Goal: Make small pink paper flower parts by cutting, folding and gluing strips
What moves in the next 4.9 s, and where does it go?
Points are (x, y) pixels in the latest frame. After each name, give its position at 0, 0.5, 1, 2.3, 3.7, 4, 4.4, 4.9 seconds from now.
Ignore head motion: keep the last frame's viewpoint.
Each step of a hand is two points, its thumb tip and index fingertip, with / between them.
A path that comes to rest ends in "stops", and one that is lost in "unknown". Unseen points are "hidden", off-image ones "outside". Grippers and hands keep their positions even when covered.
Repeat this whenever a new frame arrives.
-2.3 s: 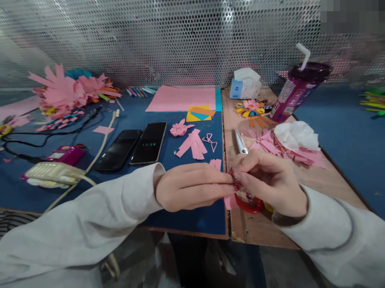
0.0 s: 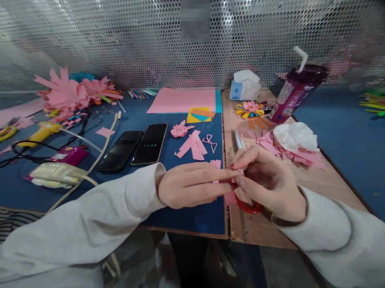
small folded pink paper loop: (239, 172) (225, 168) (225, 167) (222, 169) (225, 164) (225, 164) (214, 143) (174, 142)
left hand: (219, 198)/(232, 197) (221, 170)/(230, 165) (224, 171)/(232, 165) (223, 175)/(233, 170) (226, 171)/(229, 159) (228, 175)/(229, 159) (216, 149)/(215, 140) (177, 143)/(173, 139)
right hand: (235, 176)/(238, 172) (246, 162)/(241, 153) (236, 176)/(234, 172) (231, 174)/(229, 176) (242, 159)/(233, 170) (241, 159)/(231, 170) (228, 158)/(228, 136) (233, 154)/(227, 140)

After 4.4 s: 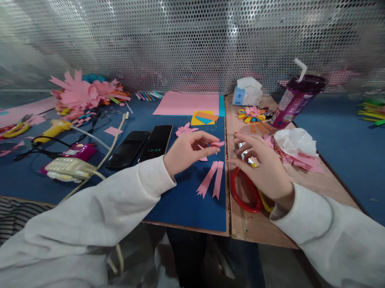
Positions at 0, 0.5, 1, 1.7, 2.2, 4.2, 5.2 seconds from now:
small folded pink paper loop: (218, 144) (179, 142) stops
pink paper strip: hidden hidden hidden (191, 140) (192, 141) outside hidden
yellow hot glue gun: (57, 129) (57, 129) (57, 129) (57, 129) (57, 129) (47, 109) (240, 88)
left hand: (220, 150)/(218, 142) (182, 144)/(178, 140) (189, 155)/(196, 138) (191, 152)/(196, 146) (190, 154)/(196, 146) outside unknown
right hand: (230, 158)/(231, 138) (235, 155)/(230, 142) (237, 156)/(229, 144) (238, 156)/(229, 146) (237, 156)/(228, 146) (236, 154)/(229, 143) (203, 125)/(203, 121)

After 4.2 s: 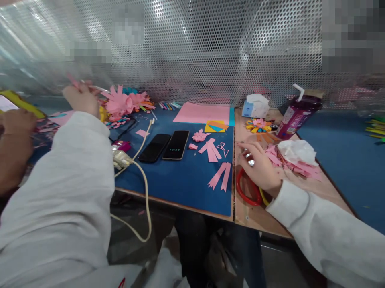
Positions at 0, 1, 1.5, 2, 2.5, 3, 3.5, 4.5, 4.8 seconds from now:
pink paper strip: (75, 82) (214, 22) (258, 41) (209, 74) (198, 118) (199, 123) (200, 128) stops
yellow hot glue gun: (103, 114) (256, 107) (265, 116) (252, 122) (243, 126) (236, 140) (235, 142) (232, 144) (231, 144)
left hand: (78, 82)/(89, 78) (236, 27)/(264, 20) (297, 37)/(339, 31) (232, 85)/(252, 83) (207, 127)/(207, 129) unknown
right hand: (242, 157)/(236, 147) (217, 132)/(217, 129) (228, 108)/(221, 110) unknown

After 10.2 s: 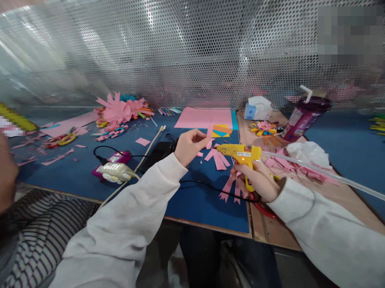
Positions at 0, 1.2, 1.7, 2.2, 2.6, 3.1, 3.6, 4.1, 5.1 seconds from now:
pink paper strip: (209, 136) (157, 97) (140, 93) (174, 109) (211, 143) (223, 165) (223, 161) stops
yellow hot glue gun: (240, 154) (215, 64) (163, 105) (117, 141) stops
left hand: (211, 140)/(206, 141) (163, 103)/(165, 103) (145, 97)/(150, 100) (180, 112)/(177, 119) (216, 148)/(209, 151) (225, 164)/(219, 167) (224, 161)/(222, 161) (223, 158)/(224, 156) (226, 162)/(228, 158)
right hand: (233, 166)/(233, 174) (193, 83)/(193, 84) unknown

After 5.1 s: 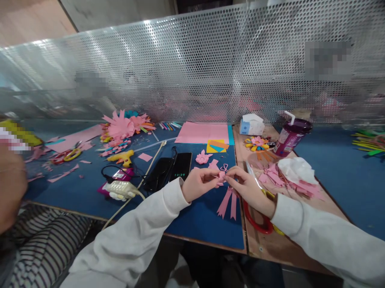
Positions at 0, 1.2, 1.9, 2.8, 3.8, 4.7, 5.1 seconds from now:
pink paper strip: (221, 177) (221, 177) (225, 181) stops
left hand: (223, 181)/(224, 176) (223, 180)/(225, 175) (222, 183)/(227, 180) (223, 185)/(227, 183) stops
right hand: (225, 177)/(225, 180) (224, 177)/(226, 180) (227, 182)/(228, 179) (228, 184)/(228, 183) (228, 185)/(227, 184) stops

